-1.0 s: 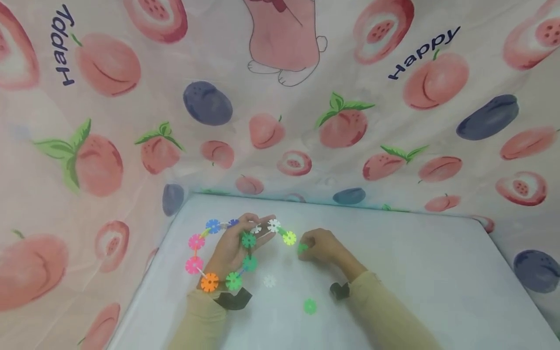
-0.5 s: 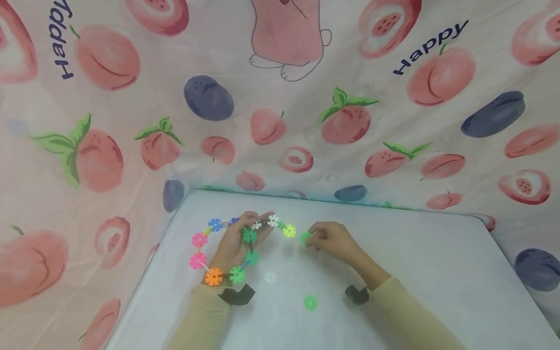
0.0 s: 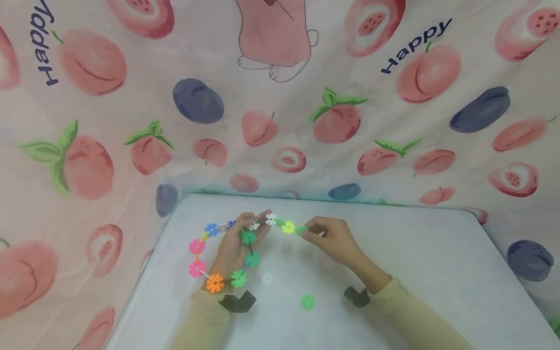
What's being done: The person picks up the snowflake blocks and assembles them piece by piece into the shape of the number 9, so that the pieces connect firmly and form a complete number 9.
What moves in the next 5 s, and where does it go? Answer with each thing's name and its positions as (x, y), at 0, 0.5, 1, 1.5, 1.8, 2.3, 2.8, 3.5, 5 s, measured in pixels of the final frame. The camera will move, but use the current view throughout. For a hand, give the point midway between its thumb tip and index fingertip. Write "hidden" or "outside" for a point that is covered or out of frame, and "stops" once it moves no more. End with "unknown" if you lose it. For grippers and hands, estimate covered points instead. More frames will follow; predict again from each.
green snowflake block: (307, 302) (307, 302) (307, 302) (307, 302) (307, 302) (307, 302) (306, 302) (303, 258) (307, 232)
left hand: (255, 217) (253, 216) (258, 223) (260, 227) (259, 225) (247, 220) (247, 221) (247, 220) (257, 227)
right hand: (303, 233) (303, 230) (303, 228) (302, 228) (300, 232) (301, 277) (306, 298) (304, 258) (308, 227)

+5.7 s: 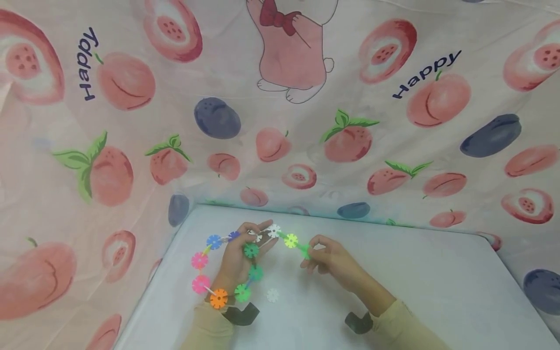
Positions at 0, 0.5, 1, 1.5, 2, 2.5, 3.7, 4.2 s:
white snowflake block: (273, 295) (273, 295) (276, 293) (314, 254) (317, 251) (315, 250) (319, 251) (320, 252)
right hand: (310, 249) (283, 276) (276, 292) (313, 258) (318, 254) (315, 252) (318, 254) (320, 253)

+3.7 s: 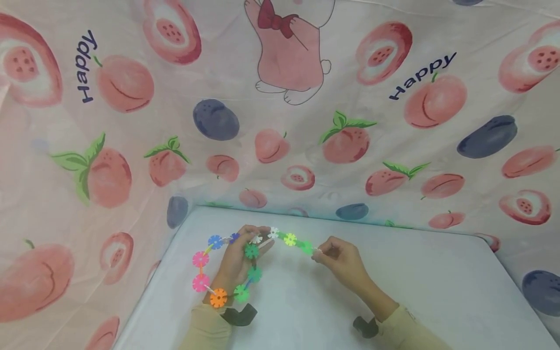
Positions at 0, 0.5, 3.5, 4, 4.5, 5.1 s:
multicolored snowflake block assembly: (242, 260) (246, 258) hidden hidden (262, 243) (276, 254)
green snowflake block: (299, 243) (299, 245) hidden hidden (300, 264) (299, 287)
green snowflake block: (308, 249) (309, 250) hidden hidden (308, 269) (304, 298)
white snowflake block: (318, 252) (319, 253) (317, 269) (318, 270) (317, 274) (312, 309)
right hand: (316, 254) (319, 254) (315, 270) (317, 272) (317, 273) (322, 269)

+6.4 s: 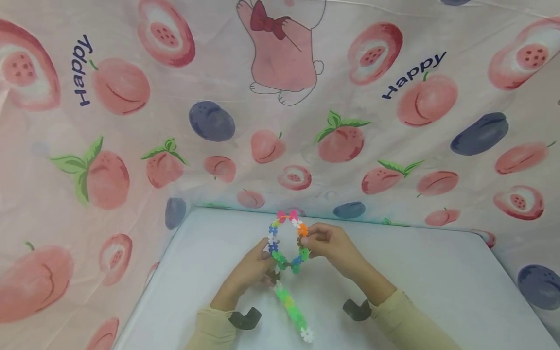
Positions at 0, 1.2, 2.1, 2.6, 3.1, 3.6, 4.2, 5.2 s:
multicolored snowflake block assembly: (289, 262) (292, 255) (297, 251) (300, 235) (302, 236) (300, 236) (296, 237) (293, 238)
green snowflake block: (295, 314) (303, 300) (299, 303) hidden hidden hidden hidden hidden
green snowflake block: (301, 324) (310, 306) (305, 308) (297, 270) hidden hidden hidden hidden
white snowflake block: (307, 334) (318, 314) (312, 315) hidden hidden hidden hidden hidden
left hand: (277, 248) (276, 240) (285, 248) (288, 250) (290, 255) (290, 255) (288, 247) (285, 244)
right hand: (303, 241) (315, 227) (319, 220) (320, 211) (324, 209) (318, 217) (317, 223) (313, 228)

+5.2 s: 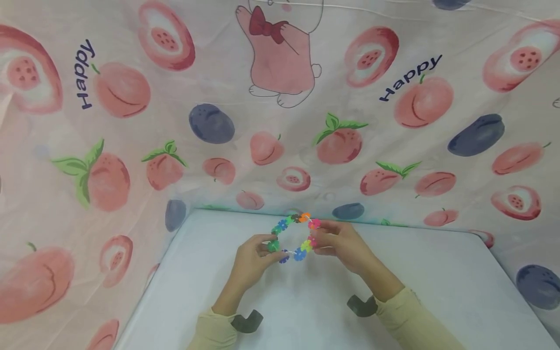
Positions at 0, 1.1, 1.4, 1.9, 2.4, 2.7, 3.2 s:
multicolored snowflake block assembly: (292, 239) (298, 243) (299, 249) (307, 258) (312, 265) (312, 271) hidden
green snowflake block: hidden hidden (263, 285) (284, 306) (292, 313) (295, 318) hidden
green snowflake block: hidden hidden (255, 285) (275, 309) (283, 317) (286, 322) hidden
white snowflake block: hidden hidden hidden (265, 311) (273, 323) (276, 329) hidden
right hand: (312, 229) (320, 225) (324, 228) (329, 228) (332, 234) (334, 240) unknown

